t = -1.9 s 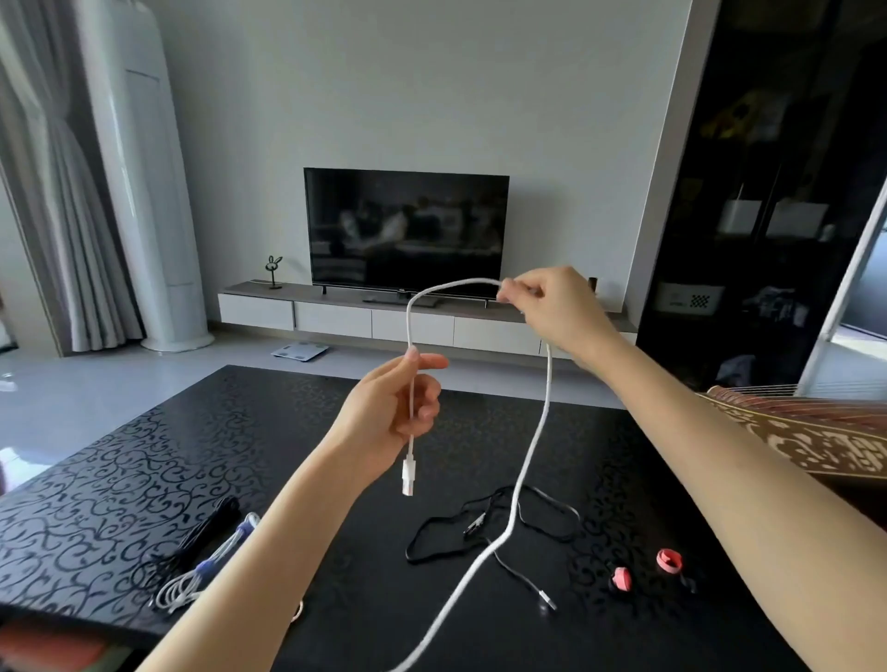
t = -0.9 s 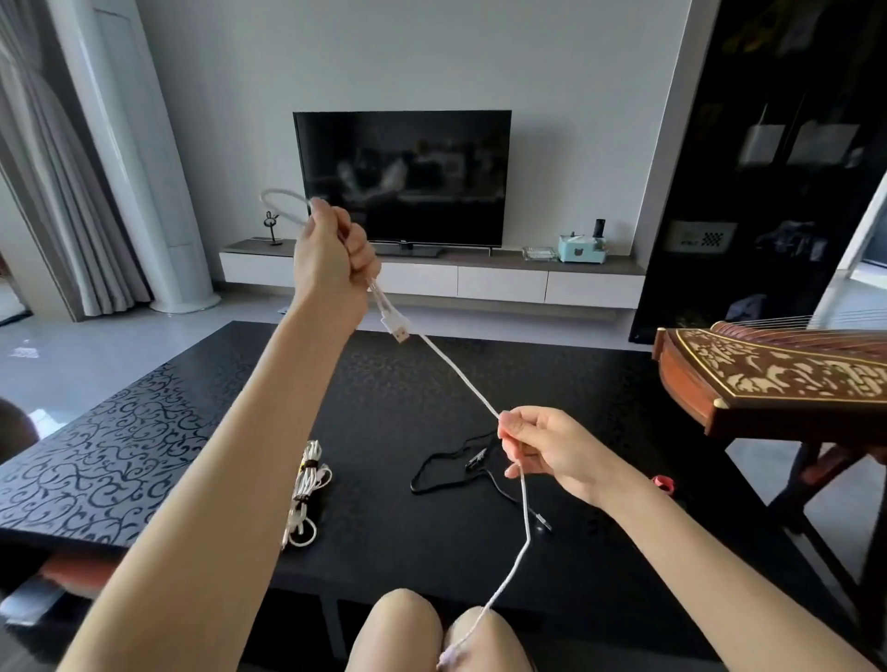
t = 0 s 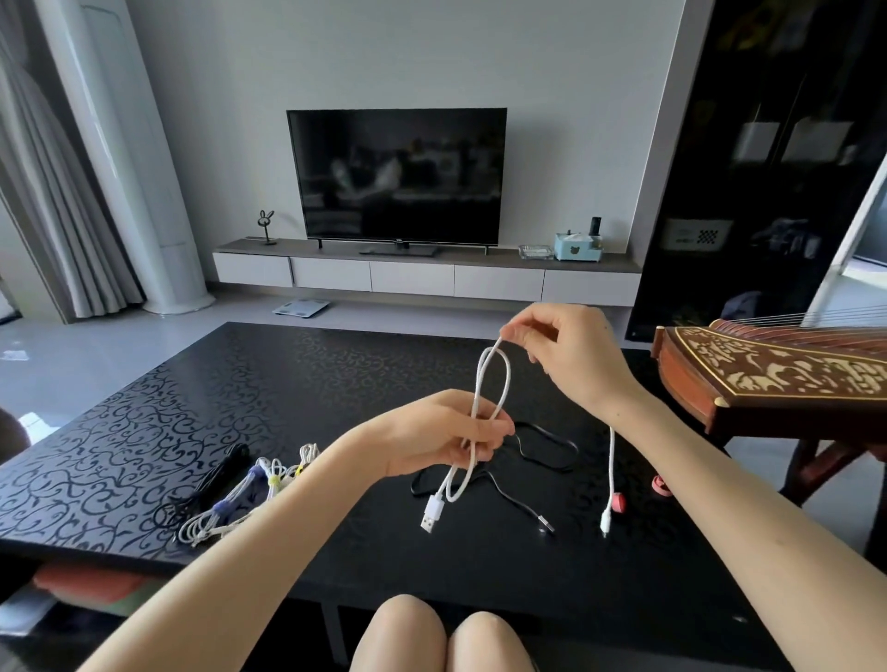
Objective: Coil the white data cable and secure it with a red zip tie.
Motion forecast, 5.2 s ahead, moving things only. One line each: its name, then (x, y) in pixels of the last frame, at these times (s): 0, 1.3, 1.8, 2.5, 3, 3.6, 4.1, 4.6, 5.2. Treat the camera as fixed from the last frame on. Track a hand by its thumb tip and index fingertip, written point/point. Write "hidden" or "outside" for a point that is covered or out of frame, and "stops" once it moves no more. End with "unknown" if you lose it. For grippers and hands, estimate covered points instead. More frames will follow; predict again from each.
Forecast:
white data cable: (478, 409) (457, 373) (441, 384) (492, 413) (513, 425) (556, 504) (530, 474) (590, 497) (578, 469)
red cable tie: (618, 502) (618, 502) (618, 502) (618, 502) (618, 502) (618, 502) (617, 499) (620, 497) (683, 545)
left hand: (504, 432)/(508, 438) (442, 327)/(449, 332) (432, 330)/(444, 352) (504, 377)/(518, 410) (518, 425)/(518, 453) (546, 502)/(545, 526) (543, 473)/(540, 494) (618, 500)/(598, 512) (595, 474)/(585, 480)
right hand: (501, 325)/(500, 334) (529, 439)/(476, 432) (481, 469)/(471, 457) (481, 423)/(488, 468) (529, 409)/(530, 408) (580, 502)/(565, 512) (615, 493)/(622, 509) (616, 497)/(609, 502) (684, 539)/(694, 553)

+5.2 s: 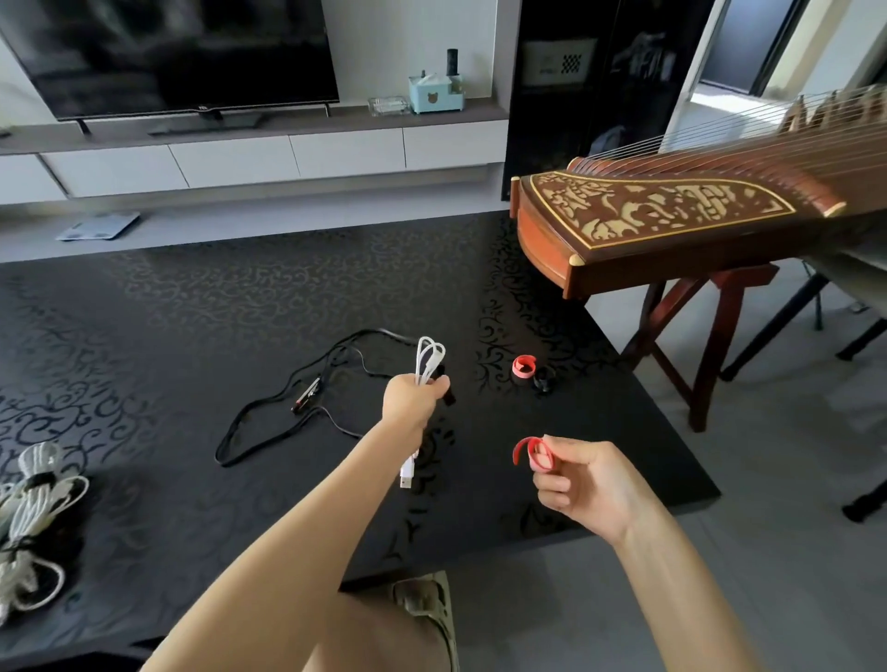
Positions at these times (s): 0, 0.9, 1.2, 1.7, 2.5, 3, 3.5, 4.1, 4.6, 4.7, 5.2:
white data cable: (423, 381) (375, 413) (316, 430) (295, 415) (298, 442) (322, 441) (346, 492) (285, 459) (338, 620) (342, 624) (333, 614)
red cable tie: (534, 450) (442, 453) (377, 493) (267, 573) (271, 495) (315, 413) (313, 446) (271, 504) (314, 580) (326, 579) (313, 581)
left hand: (445, 380)/(431, 393) (425, 421)/(404, 432) (363, 448)/(335, 461) (261, 401)/(284, 465) (260, 394)/(240, 481) (288, 428)/(318, 426) (316, 470)/(341, 424) (278, 416)/(291, 446) (325, 557)/(321, 586) (325, 576)/(327, 594) (302, 576)/(342, 553)
right hand: (534, 445)/(543, 462) (454, 464)/(452, 467) (408, 487)/(371, 484) (272, 457)/(220, 427) (351, 473)/(361, 466) (338, 372)/(336, 419) (357, 443)/(302, 437) (315, 518)/(330, 421) (389, 491)/(358, 486) (394, 480)/(369, 477) (375, 491)/(369, 503)

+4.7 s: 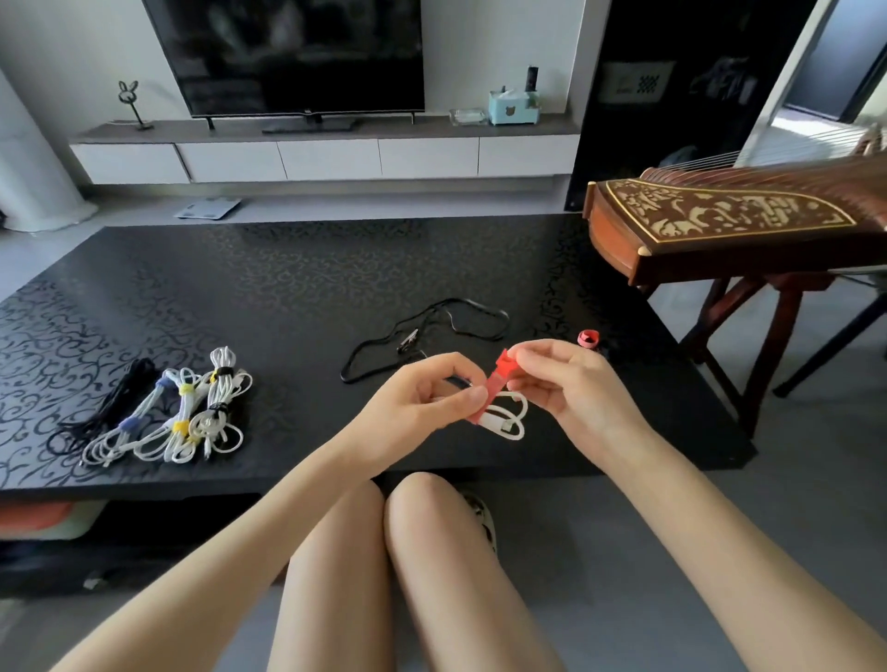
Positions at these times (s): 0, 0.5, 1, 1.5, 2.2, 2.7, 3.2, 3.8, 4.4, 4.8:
white data cable: (496, 416) (487, 415) (481, 412) (483, 413) (412, 360) (446, 358) (464, 370) (440, 367) (449, 373) (452, 361)
red cable tie: (496, 380) (485, 383) (475, 385) (476, 391) (507, 347) (482, 368) (472, 398) (494, 358) (495, 355) (512, 364)
left hand: (487, 388)/(487, 399) (473, 387)/(491, 386) (473, 382)/(487, 380) (471, 384)/(468, 408) (418, 321)/(433, 357) (483, 372)/(476, 379) (455, 377)/(467, 375) (457, 389)/(453, 387) (465, 352)/(463, 372) (468, 346)/(484, 346)
right hand: (517, 358)/(502, 353) (503, 365)/(499, 371) (494, 368)/(488, 371) (489, 370)/(488, 352) (518, 328)/(507, 317) (489, 328)/(478, 327) (471, 391)/(463, 367) (480, 362)/(485, 321) (481, 370)/(481, 333) (502, 372)/(506, 347)

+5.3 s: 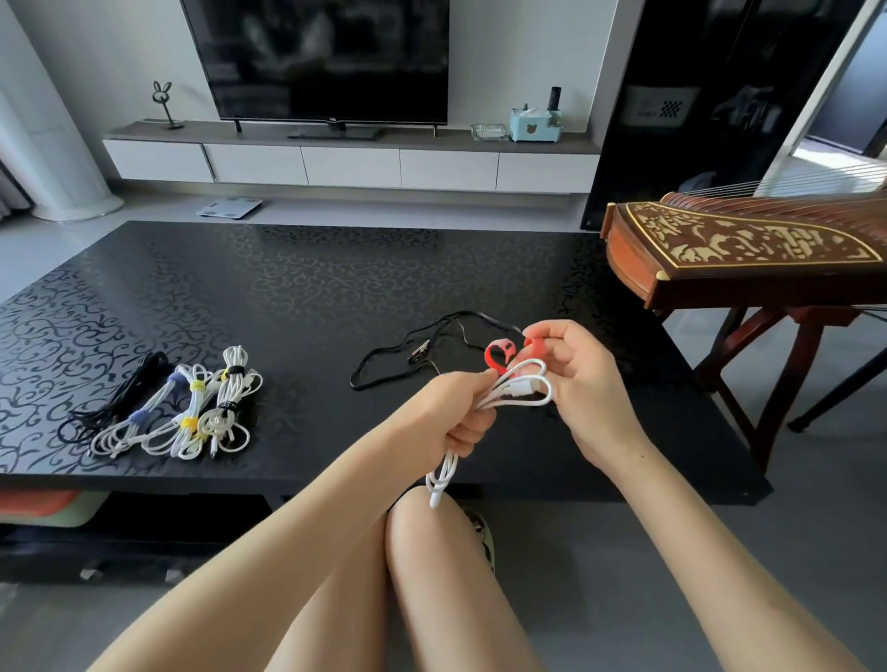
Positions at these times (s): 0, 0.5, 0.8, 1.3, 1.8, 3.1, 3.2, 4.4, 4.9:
white data cable: (488, 398) (505, 374) (513, 385) (521, 357) (519, 359) (536, 429) (555, 426) (540, 368) (469, 393)
red cable tie: (516, 356) (532, 356) (536, 360) (561, 372) (534, 358) (543, 392) (547, 387) (542, 357) (514, 383)
left hand: (490, 370)/(483, 400) (498, 350)/(512, 360) (510, 349)/(511, 357) (493, 329)/(502, 354) (531, 336)/(537, 359) (524, 388)/(520, 410) (532, 400)/(524, 420) (519, 348)/(525, 376) (487, 362)/(493, 365)
right hand: (512, 371)/(520, 335) (514, 374)/(531, 343) (521, 372)/(532, 342) (555, 379)/(583, 354) (542, 359)/(545, 339) (539, 338)/(541, 358) (545, 312)/(546, 331) (560, 340)/(559, 342) (535, 404)/(526, 403)

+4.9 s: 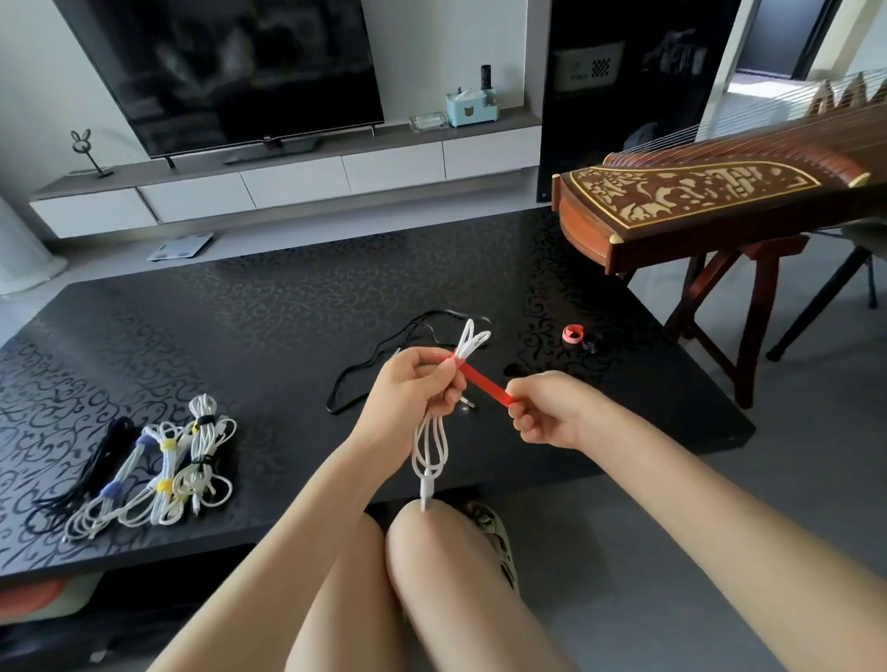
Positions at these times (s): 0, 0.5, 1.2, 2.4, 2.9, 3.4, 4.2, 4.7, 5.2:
white data cable: (438, 402) (424, 390) (418, 465) (414, 428) (424, 459) (487, 428) (441, 356) (450, 359) (443, 351)
red cable tie: (482, 381) (440, 356) (453, 354) (456, 369) (468, 398) (501, 424) (482, 385) (477, 399) hidden
left hand: (450, 367)/(456, 369) (431, 352)/(443, 365) (460, 384)/(459, 397) (456, 375)/(459, 410) (470, 406)/(472, 430) (469, 434)/(473, 429) (426, 384)/(429, 350) (465, 352)/(479, 370) (447, 328)/(453, 344)
right hand: (508, 397)/(499, 399) (471, 379)/(479, 402) (442, 364)/(460, 373) (497, 388)/(496, 348) (457, 394)/(463, 385) (470, 409)/(466, 414) (481, 380)/(474, 379) (485, 388)/(472, 382) (561, 325)/(571, 329)

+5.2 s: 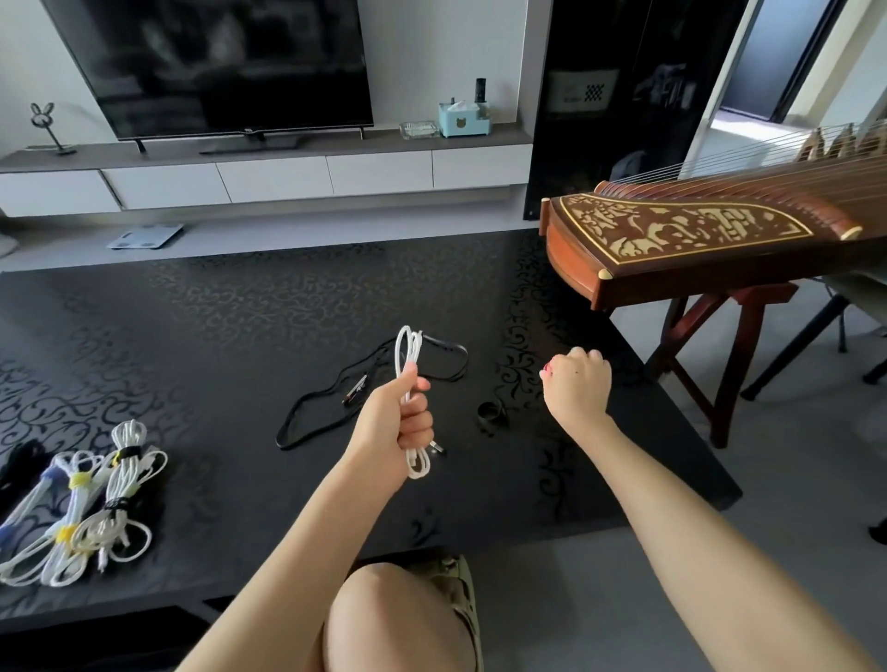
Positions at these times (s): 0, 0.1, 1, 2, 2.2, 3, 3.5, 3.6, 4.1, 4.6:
white data cable: (410, 395) (406, 392) (362, 397) (336, 434) (333, 430) (364, 455) (365, 472) (360, 472) (355, 435) (396, 492)
red cable tie: (547, 369) hidden hidden (385, 446) (410, 461) (373, 420) (369, 450) (369, 441) (385, 448) (389, 477)
left hand: (417, 368)/(422, 388) (413, 367)/(416, 389) (385, 398)/(378, 381) (396, 425)/(398, 448) (380, 423)/(361, 454) (369, 406)/(402, 435) (373, 435)/(409, 461) (368, 427)/(410, 454) (349, 385)/(365, 426) (378, 442)/(393, 478)
right hand: (543, 364)/(554, 368) (532, 364)/(553, 364) (388, 449)/(390, 442) (395, 451)/(391, 420) (401, 431)/(387, 433) (381, 413)/(356, 408) (368, 457)/(349, 447) (377, 448)/(358, 446) (432, 483)/(436, 421) (436, 440)/(414, 451)

